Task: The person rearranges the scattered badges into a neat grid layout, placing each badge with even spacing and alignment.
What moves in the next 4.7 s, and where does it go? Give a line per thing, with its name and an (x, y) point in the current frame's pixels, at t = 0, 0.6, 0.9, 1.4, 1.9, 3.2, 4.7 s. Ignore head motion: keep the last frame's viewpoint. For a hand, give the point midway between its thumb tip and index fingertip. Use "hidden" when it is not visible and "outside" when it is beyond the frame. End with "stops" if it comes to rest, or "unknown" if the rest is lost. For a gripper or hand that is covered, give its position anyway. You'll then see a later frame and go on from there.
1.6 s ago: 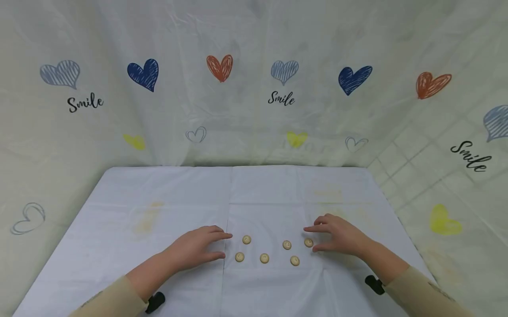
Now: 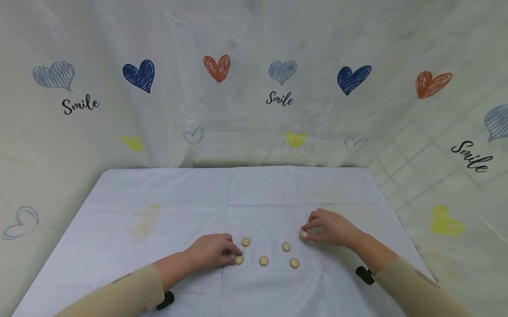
round gold badge: (304, 233) (277, 216) (261, 213) (251, 211) stops
round gold badge: (286, 247) (286, 247) (286, 247) (286, 247) (286, 247) (286, 246) (277, 217)
right hand: (311, 237) (284, 219) (268, 215) (257, 213) (260, 210) (295, 246) (284, 220)

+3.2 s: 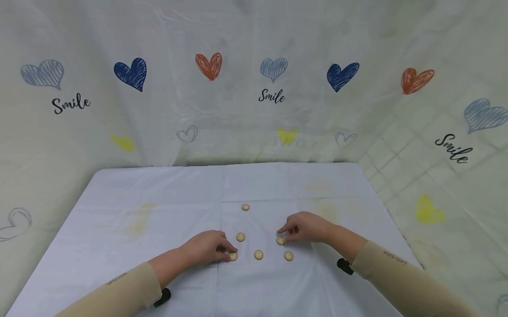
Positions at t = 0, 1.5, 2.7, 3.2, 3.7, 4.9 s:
round gold badge: (280, 240) (270, 213) (267, 205) stops
right hand: (289, 240) (278, 215) (271, 205) (274, 215) (294, 244) (296, 249)

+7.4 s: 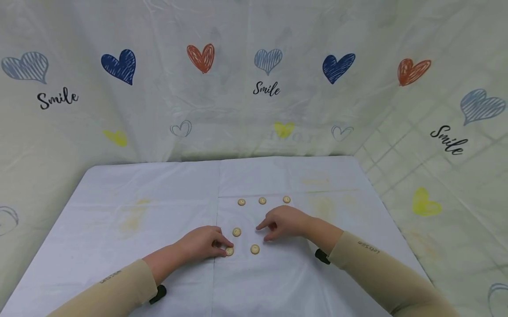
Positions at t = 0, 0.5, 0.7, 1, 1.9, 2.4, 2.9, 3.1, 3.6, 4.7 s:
round gold badge: (255, 249) (255, 249) (255, 250) (255, 250) (271, 227) (290, 214) stops
right hand: (268, 237) (261, 251) (260, 252) (260, 252) (279, 230) (297, 216) (298, 215) (296, 213) (276, 219) (242, 235)

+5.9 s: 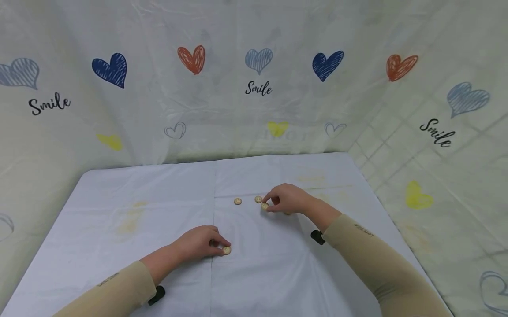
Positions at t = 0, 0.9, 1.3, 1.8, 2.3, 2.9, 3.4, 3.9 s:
round gold badge: (227, 250) (227, 250) (227, 250) (227, 250) (227, 251) (227, 250) (227, 219) (235, 211)
left hand: (233, 252) (233, 253) (233, 252) (233, 253) (233, 253) (234, 252) (234, 222) (243, 214)
right hand: (271, 209) (268, 212) (274, 208) (292, 206) (293, 213) stops

